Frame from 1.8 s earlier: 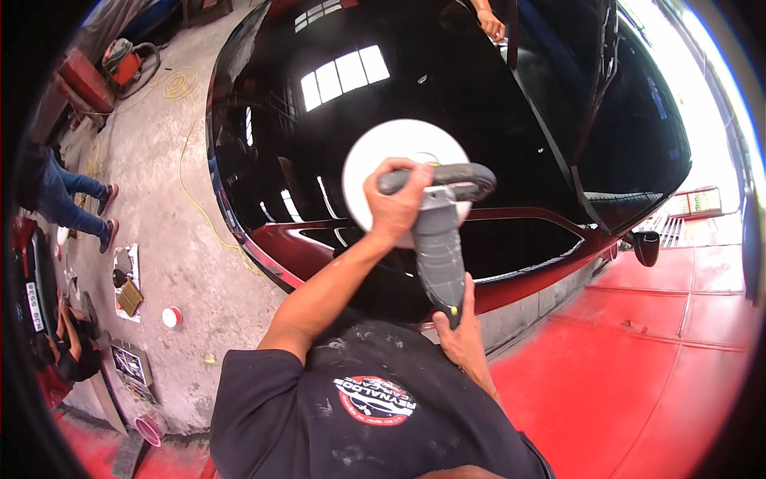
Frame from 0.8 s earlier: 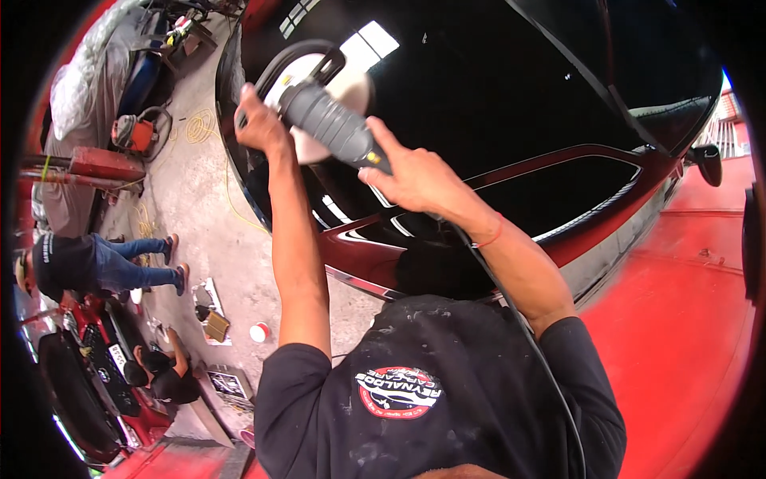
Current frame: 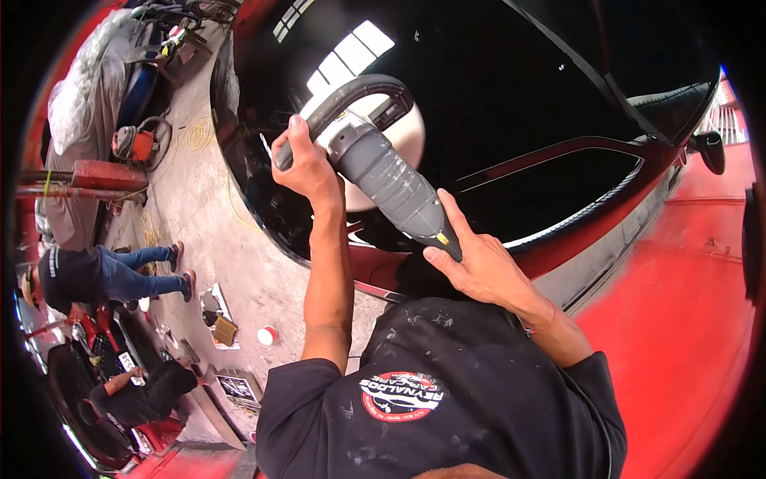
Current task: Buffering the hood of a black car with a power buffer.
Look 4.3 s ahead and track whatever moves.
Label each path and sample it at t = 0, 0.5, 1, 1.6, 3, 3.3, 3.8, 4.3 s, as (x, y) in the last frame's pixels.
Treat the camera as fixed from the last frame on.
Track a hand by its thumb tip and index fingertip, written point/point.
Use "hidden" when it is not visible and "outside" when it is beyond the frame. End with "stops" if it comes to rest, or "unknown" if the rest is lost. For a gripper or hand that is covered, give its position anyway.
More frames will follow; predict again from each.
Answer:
gray power buffer with white pad: (373, 165) (319, 170) (335, 147) (542, 102) (454, 11) (496, 26) (352, 80) (511, 75)
left hand: (292, 119)/(299, 128) (237, 163)/(251, 178) (255, 126)/(267, 134) (554, 34)/(541, 43) outside outside (268, 54)/(280, 68) outside/(442, 15)
right hand: (433, 250)/(449, 191) (394, 223)/(394, 182) (408, 207)/(407, 169) (544, 197)/(570, 172) (472, 71)/(497, 48) (508, 91)/(534, 70) (404, 153)/(410, 102) (541, 165)/(553, 121)

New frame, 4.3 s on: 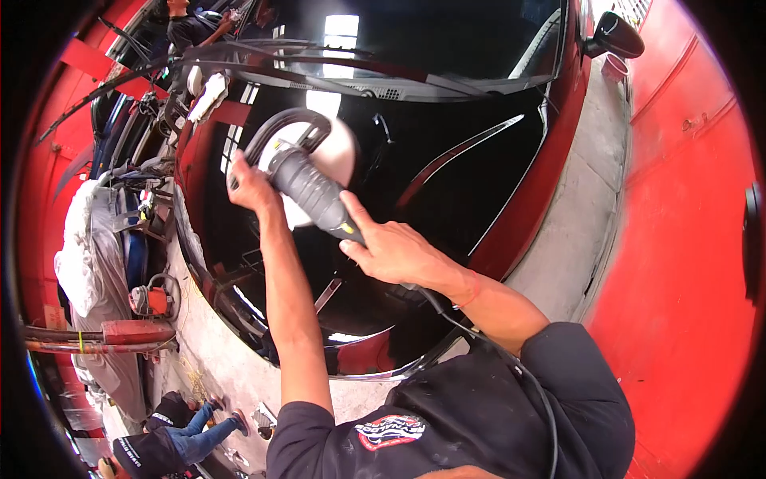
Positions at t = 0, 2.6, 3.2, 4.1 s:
gray power buffer with white pad: (305, 180) (392, 208) (284, 357) (348, 166)
left hand: (235, 153)/(248, 163) (332, 184)/(338, 198) (265, 389)/(273, 380) (271, 123)/(282, 138)
right hand: (350, 246)/(356, 191) (492, 264)/(484, 211) (322, 353)/(294, 337) (399, 238)/(407, 182)

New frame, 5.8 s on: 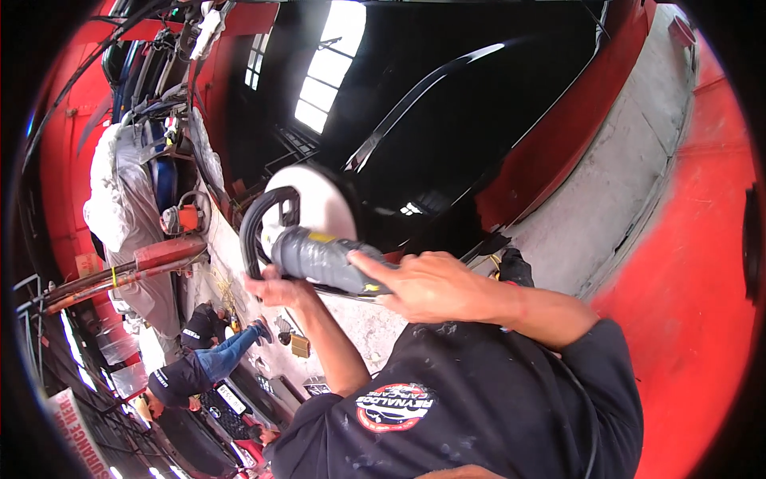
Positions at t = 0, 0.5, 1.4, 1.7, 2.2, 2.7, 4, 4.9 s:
gray power buffer with white pad: (308, 249) (581, 88) (309, 283) (384, 257) (650, 97) (376, 244) (413, 191) (290, 188)
left hand: (242, 275)/(250, 258) outside (254, 313)/(273, 308) (300, 277)/(291, 267) outside/(587, 13) (280, 224)/(298, 228) (347, 184)/(351, 192) (248, 183)/(256, 182)
right hand: (391, 299)/(364, 247) (600, 218)/(630, 164) (385, 313)/(350, 271) (500, 310)/(466, 247) (712, 233)/(714, 171) (502, 287)/(477, 211) (546, 261)/(532, 187) (370, 239)/(363, 177)

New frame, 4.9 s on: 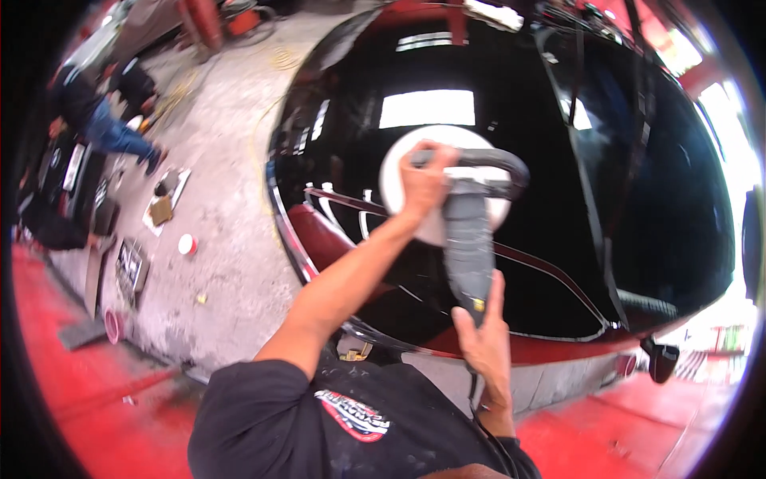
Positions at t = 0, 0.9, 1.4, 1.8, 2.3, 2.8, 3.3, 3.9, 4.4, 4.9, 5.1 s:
gray power buffer with white pad: (464, 206) (437, 190) (465, 201) (478, 212) (492, 152) (566, 215) (589, 172) (587, 144) (582, 96) (576, 101) (582, 141)
left hand: (447, 145)/(446, 153) (466, 135)/(463, 147) (505, 161)/(497, 168) (530, 180)/(519, 184) (519, 110)/(513, 114) (619, 208)/(604, 210) (636, 167)/(623, 172) (633, 143)/(620, 147) (613, 82)/(605, 88) (609, 86)/(602, 92) (625, 131)/(614, 134)
right hand: (458, 309)/(498, 272) (386, 287)/(445, 272) (369, 268)/(428, 291) (365, 247)/(413, 286) (406, 175)/(453, 209) (497, 219)/(521, 258) (542, 168)/(561, 200) (543, 134)/(564, 171) (546, 88)/(568, 120) (538, 98)/(562, 129) (538, 133)/(557, 175)

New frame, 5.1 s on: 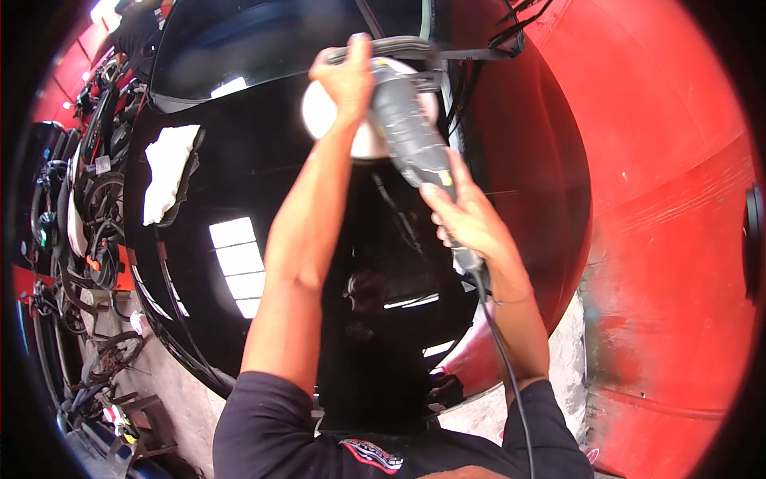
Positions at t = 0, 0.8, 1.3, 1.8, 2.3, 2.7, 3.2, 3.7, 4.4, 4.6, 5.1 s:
gray power buffer with white pad: (399, 114) (449, 177) (248, 220) (510, 200) (548, 295) (416, 296) (221, 345) (263, 392) (534, 318) (540, 307) (384, 168)
left hand: (362, 38)/(359, 56) (430, 98)/(421, 116) (164, 194)/(177, 207) (500, 120)/(481, 117) (598, 265)/(582, 260) (414, 263)/(407, 268) (150, 320)/(167, 332) (183, 404)/(209, 404) (591, 287)/(575, 287) (592, 270)/(577, 269) (343, 78)/(342, 100)
right hand: (424, 190)/(450, 157) (452, 281)/(488, 240) (319, 290)/(324, 222) (510, 289)/(532, 251) (512, 375)/(542, 354) (432, 397)/(469, 352) (295, 411)/(292, 351) (339, 450)/(326, 403) (506, 395)/(523, 378) (512, 381)/(524, 367) (420, 261)/(444, 217)

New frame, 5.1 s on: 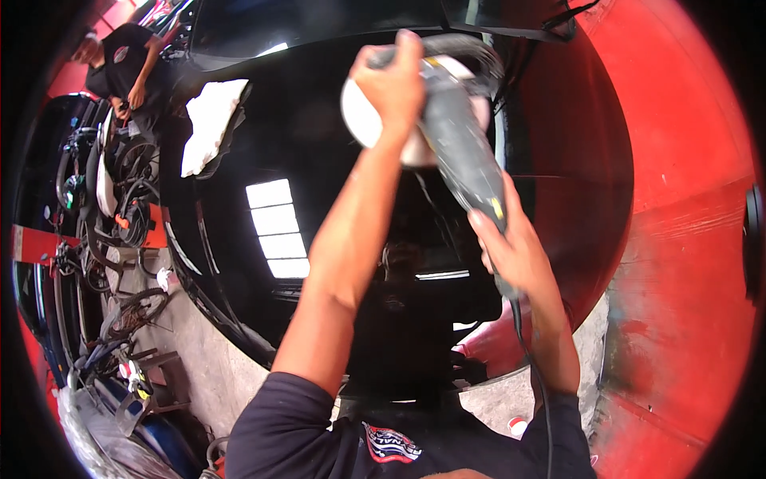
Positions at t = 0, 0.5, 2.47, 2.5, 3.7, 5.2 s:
gray power buffer with white pad: (445, 122) (414, 79) (482, 154) (456, 150) (600, 299) (315, 308)
left hand: (408, 35)/(405, 57) (340, 14)/(348, 23) (452, 53)/(449, 73) (407, 55)/(407, 69) (639, 258)/(626, 258) (226, 303)/(241, 300)
right hand: (474, 217)/(497, 179) (454, 146)/(466, 110) (488, 249)/(522, 213) (466, 253)/(500, 212) (552, 361)/(578, 347) (383, 394)/(396, 334)

